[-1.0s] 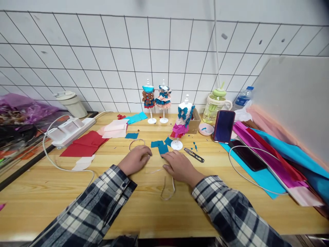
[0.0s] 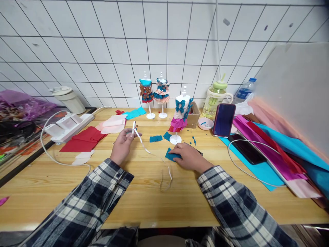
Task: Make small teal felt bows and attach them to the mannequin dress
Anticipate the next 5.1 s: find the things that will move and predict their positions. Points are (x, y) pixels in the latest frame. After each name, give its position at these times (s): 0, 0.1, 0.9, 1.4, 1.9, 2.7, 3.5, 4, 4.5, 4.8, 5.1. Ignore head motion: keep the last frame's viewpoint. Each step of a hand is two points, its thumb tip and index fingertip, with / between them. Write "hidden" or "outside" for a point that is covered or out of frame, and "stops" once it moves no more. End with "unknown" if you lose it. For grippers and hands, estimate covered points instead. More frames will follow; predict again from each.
wire coil with white wrapping: (135, 130) (136, 132) (155, 145) (156, 147) (156, 148) (152, 146) (158, 150) (163, 155) (160, 154) stops
teal felt piece: (171, 155) (171, 155) (172, 155) (176, 149) (177, 149) (171, 152) (170, 155) stops
left hand: (136, 133)/(136, 131) (139, 135)/(137, 132) (160, 154)/(161, 145) (161, 154)/(158, 137) (163, 159)/(156, 135) (159, 155)/(152, 134) (165, 166)/(160, 139) (167, 169)/(167, 145) (165, 165)/(165, 143) (166, 165)/(165, 142) (163, 166)/(164, 143)
right hand: (174, 159)/(169, 154) (174, 159)/(168, 154) (164, 155)/(164, 157) (161, 160)/(162, 163) (163, 158)/(161, 161) (167, 155)/(170, 160) (165, 156)/(165, 157) (170, 148)/(169, 149) (163, 161)/(162, 157) (164, 161)/(162, 158) (165, 161)/(163, 161)

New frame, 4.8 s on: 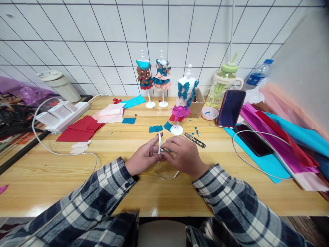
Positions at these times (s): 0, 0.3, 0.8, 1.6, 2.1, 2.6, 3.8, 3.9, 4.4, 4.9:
wire coil with white wrapping: (159, 145) (159, 145) (158, 142) (158, 143) (159, 146) (162, 144) (156, 137) (157, 137) (160, 139) (160, 144)
black thread snips: (195, 141) (195, 141) (195, 141) (195, 141) (195, 141) (195, 141) (171, 142) (170, 143) (177, 143) (180, 141)
left hand: (166, 157)/(164, 132) (162, 157)/(164, 133) (164, 154)/(162, 132) (163, 153)/(166, 134) (161, 148)/(161, 151) (160, 148)/(163, 151) (157, 144)/(161, 134) (158, 145)/(162, 134) (158, 146)/(165, 136) (162, 154)/(170, 146)
right hand: (163, 152)/(161, 149) (165, 152)/(162, 152) (164, 152)/(165, 152) (171, 144)/(170, 145) (172, 143)/(171, 144) (173, 140)/(173, 142) (170, 145)/(167, 151) (170, 147)/(164, 147) (169, 148)/(168, 144) (170, 143)/(170, 143)

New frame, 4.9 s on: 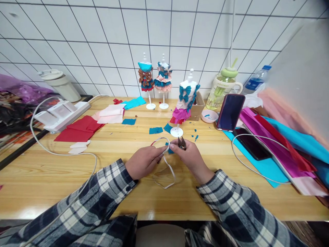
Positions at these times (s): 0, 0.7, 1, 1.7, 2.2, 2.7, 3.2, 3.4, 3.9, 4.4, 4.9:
wire coil with white wrapping: (160, 146) (159, 141) (159, 140) (150, 138) (153, 140) (154, 141) (151, 140) (153, 140) stops
black thread snips: (181, 143) (184, 144) (176, 146) (166, 165) (166, 167) (170, 163) (172, 161) (170, 164) stops
left hand: (162, 156)/(170, 148) (158, 147)/(164, 140) (157, 146)/(162, 136) (156, 149)/(160, 135) (156, 154)/(162, 138) (154, 156)/(164, 140) (156, 150)/(161, 135) (157, 150)/(162, 136) (158, 149)/(162, 135) (159, 150)/(163, 137) (158, 149)/(161, 134)
right hand: (170, 145)/(170, 145) (175, 144)/(173, 142) (171, 147)/(170, 150) (162, 152)/(160, 158) (165, 151)/(160, 159) (167, 150)/(160, 158) (168, 147)/(161, 157) (166, 150)/(160, 159) stops

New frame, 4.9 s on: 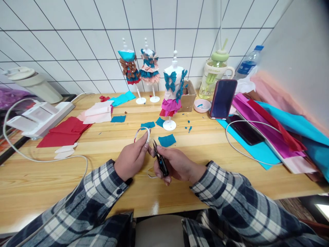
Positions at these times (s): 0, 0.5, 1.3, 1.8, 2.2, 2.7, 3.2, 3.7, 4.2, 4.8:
wire coil with white wrapping: (143, 137) (146, 139) (147, 136) (115, 128) (115, 131) stops
teal felt piece: (167, 140) (167, 140) (167, 140) (167, 140) (167, 140) (166, 141) (162, 149) (166, 154) (168, 159) (158, 148)
black thread snips: (160, 160) (162, 160) (166, 155) (183, 131) (182, 135) (185, 137) (188, 140) stops
left hand: (149, 145)/(151, 129) (151, 146)/(155, 133) (150, 145)/(152, 131) (117, 130)/(121, 122) (136, 148)/(143, 143) (135, 136)/(137, 127) (157, 158)/(164, 151) (153, 153)/(157, 150) (162, 172)/(167, 164) (156, 154)/(157, 150)
right hand: (157, 146)/(152, 155) (156, 148)/(153, 156) (160, 141)/(158, 149) (183, 134)/(187, 133) (184, 139)/(188, 135) (179, 139)/(172, 138) (166, 149)/(163, 148) (166, 146)/(166, 144) (169, 148)/(168, 147) (162, 153)/(161, 151)

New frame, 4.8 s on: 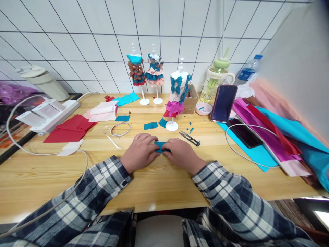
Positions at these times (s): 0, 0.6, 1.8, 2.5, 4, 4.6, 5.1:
teal felt piece: (160, 147) (160, 147) (161, 150) (162, 150) (154, 142) (155, 143) (155, 138)
left hand: (159, 153)/(159, 149) (159, 152)/(159, 153) (158, 151)/(160, 151) (159, 151)/(160, 152) (153, 146)/(152, 147) (155, 145)/(154, 147) (155, 140)/(154, 142)
right hand: (164, 152)/(163, 150) (165, 152)/(164, 151) (165, 150)/(166, 152) (165, 150)/(165, 151) (190, 133)/(188, 133) (178, 131)/(178, 132) (177, 131)/(174, 132)

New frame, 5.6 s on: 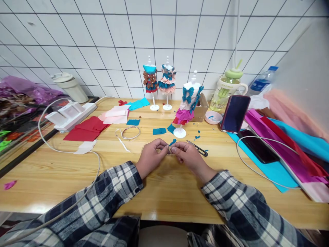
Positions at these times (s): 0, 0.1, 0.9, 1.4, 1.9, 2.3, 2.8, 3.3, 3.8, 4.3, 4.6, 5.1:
teal felt piece: (171, 144) (171, 144) (172, 145) (174, 145) (174, 144) (173, 145) (173, 146) (173, 148) (172, 148) (170, 145) (173, 158) (174, 163)
short thin wire piece: (170, 148) (169, 149) (170, 149) (171, 149) (171, 148) (170, 149) (170, 150) (170, 152) (170, 153) (168, 151) (171, 153) (174, 156)
left hand: (169, 147)/(168, 149) (169, 148)/(168, 149) (169, 149)/(168, 151) (170, 148)/(170, 150) (170, 148)/(170, 149) (170, 148)/(170, 149) (170, 149)/(169, 150) (171, 150)/(169, 152) (170, 150)/(168, 153) (168, 146)/(167, 148) (166, 157)/(170, 160) (170, 160)/(170, 161)
right hand: (170, 148)/(169, 150) (170, 149)/(168, 150) (170, 148)/(171, 151) (171, 147)/(174, 152) (171, 148)/(173, 152) (171, 149)/(173, 152) (170, 150)/(173, 153) (170, 152)/(175, 155) (169, 153)/(174, 156) (170, 152)/(169, 149) (171, 160)/(170, 154) (176, 159)/(176, 155)

